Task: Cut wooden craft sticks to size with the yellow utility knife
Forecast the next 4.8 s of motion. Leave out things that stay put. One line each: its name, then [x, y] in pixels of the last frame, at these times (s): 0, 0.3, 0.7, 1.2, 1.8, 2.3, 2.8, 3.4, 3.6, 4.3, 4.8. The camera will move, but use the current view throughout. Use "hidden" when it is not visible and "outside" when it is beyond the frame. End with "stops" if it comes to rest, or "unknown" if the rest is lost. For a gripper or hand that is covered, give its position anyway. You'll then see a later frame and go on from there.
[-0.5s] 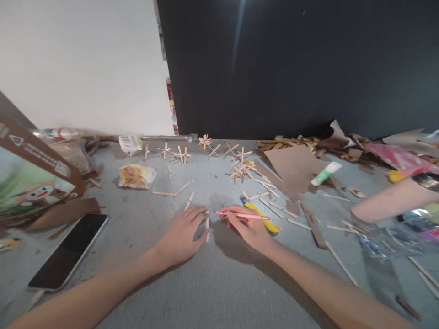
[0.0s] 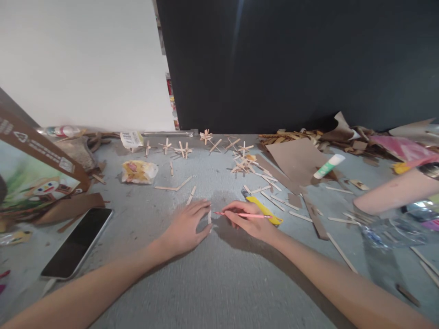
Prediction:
pink pen: [244, 215] [243, 216] [242, 218] [243, 219] [243, 222] [245, 221] stops

